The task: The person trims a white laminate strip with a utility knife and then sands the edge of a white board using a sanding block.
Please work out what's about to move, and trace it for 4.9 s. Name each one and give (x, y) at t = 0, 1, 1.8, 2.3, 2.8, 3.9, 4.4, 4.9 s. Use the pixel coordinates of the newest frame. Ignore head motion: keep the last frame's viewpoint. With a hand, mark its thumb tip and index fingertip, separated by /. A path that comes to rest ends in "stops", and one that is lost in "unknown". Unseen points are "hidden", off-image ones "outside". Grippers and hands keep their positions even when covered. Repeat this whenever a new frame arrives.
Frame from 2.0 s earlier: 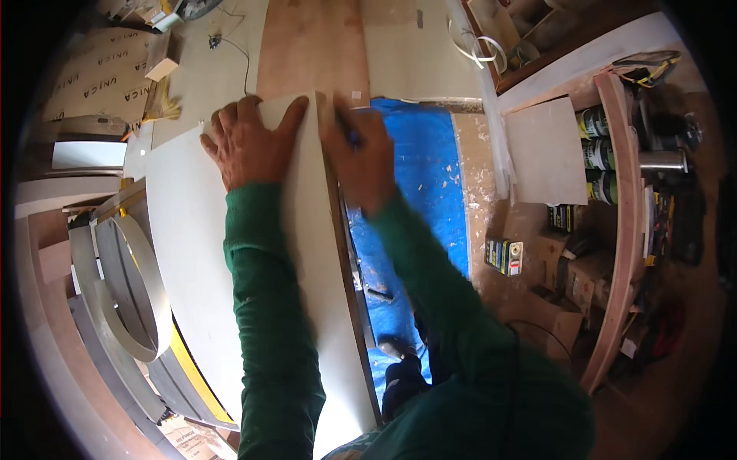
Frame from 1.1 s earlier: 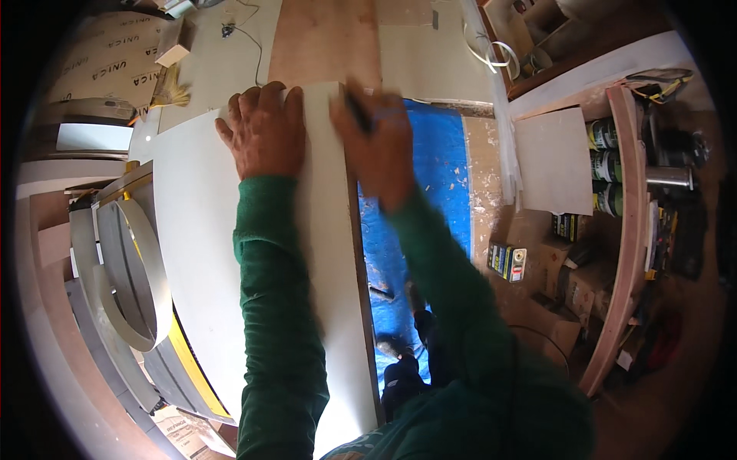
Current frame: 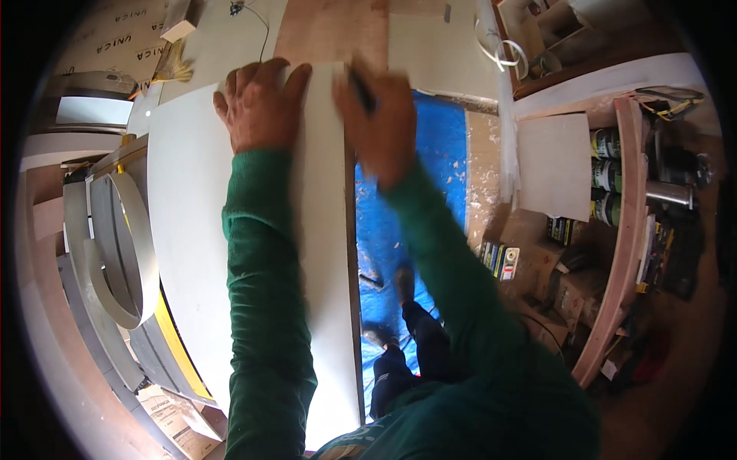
dark sanding block: (362, 91) (362, 211) (350, 185) (350, 391) (361, 394) (356, 405) (362, 415) (357, 419)
left hand: (305, 73)/(283, 64) (296, 78)/(274, 71) (284, 179)/(260, 153) (312, 374)/(262, 352) (318, 366)/(270, 349) (324, 366)/(271, 348) (320, 363)/(266, 345) (310, 354)/(255, 336)
right hand: (337, 90)/(356, 65) (338, 205)/(351, 172) (327, 190)/(346, 152) (338, 389)/(344, 379) (348, 390)/(358, 375) (341, 404)/(351, 392) (348, 415)/(357, 404) (344, 417)/(354, 410)

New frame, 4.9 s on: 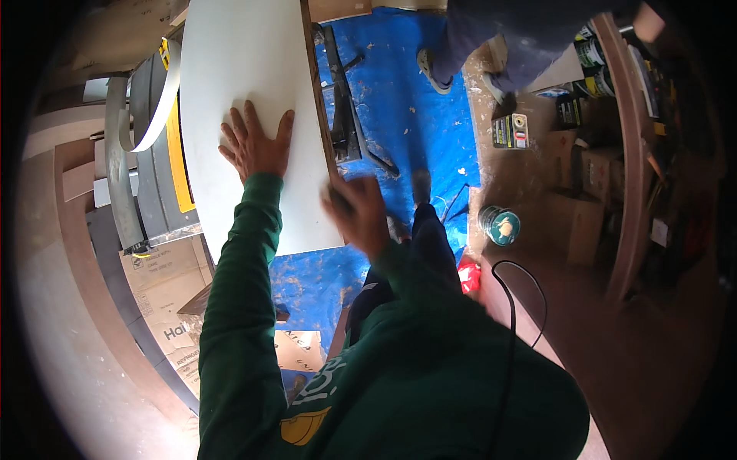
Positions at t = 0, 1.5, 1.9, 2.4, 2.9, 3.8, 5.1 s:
dark sanding block: (341, 202) (334, 91) (342, 157) (344, 147) (340, 139) (352, 215) (331, 134)
right hand: (326, 205)/(333, 175) (318, 103)/(331, 84) (326, 162)/(340, 138) (329, 154)/(341, 133) (324, 148)/(336, 124) (335, 208)/(343, 182) (319, 147)/(329, 120)

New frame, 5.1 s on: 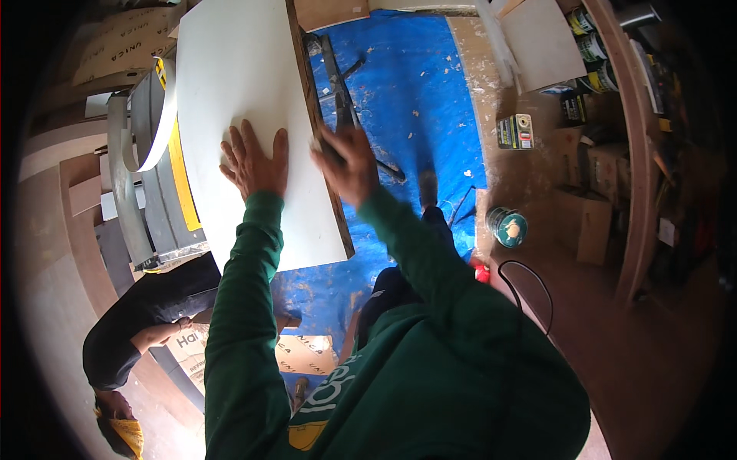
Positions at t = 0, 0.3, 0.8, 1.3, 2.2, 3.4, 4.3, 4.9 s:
dark sanding block: (330, 151) (392, 253) (372, 246) (367, 237) (370, 238) (370, 233) (350, 167) (349, 159)
right hand: (320, 164)/(327, 137) (375, 259)/(377, 237) (353, 207)/(342, 210) (345, 204)/(343, 204) (349, 200)/(346, 205) (344, 203)/(342, 206) (325, 118)/(320, 122) (322, 115)/(320, 124)

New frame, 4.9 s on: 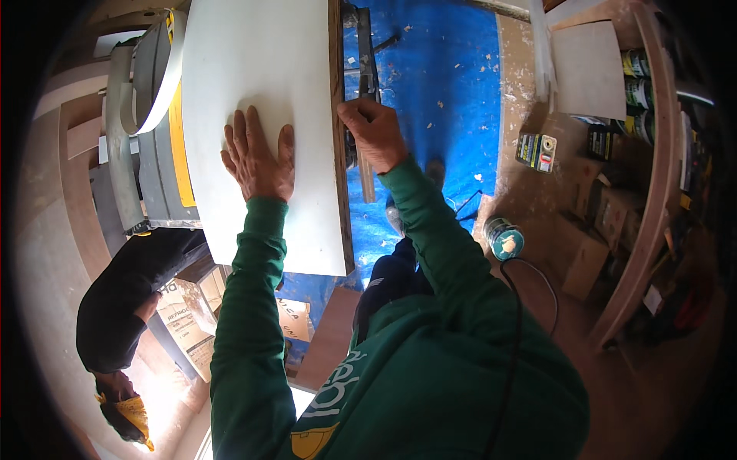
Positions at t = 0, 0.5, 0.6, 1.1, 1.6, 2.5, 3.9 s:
dark sanding block: (366, 166) (368, 170) (369, 165) (364, 174) (411, 195) (418, 219) (334, 193)
right hand: (346, 110)/(342, 118) (348, 110)/(343, 112) (345, 111)/(341, 116) (346, 117)/(342, 121) (437, 147)/(418, 151) (426, 194)/(409, 185) (323, 192)/(329, 168)

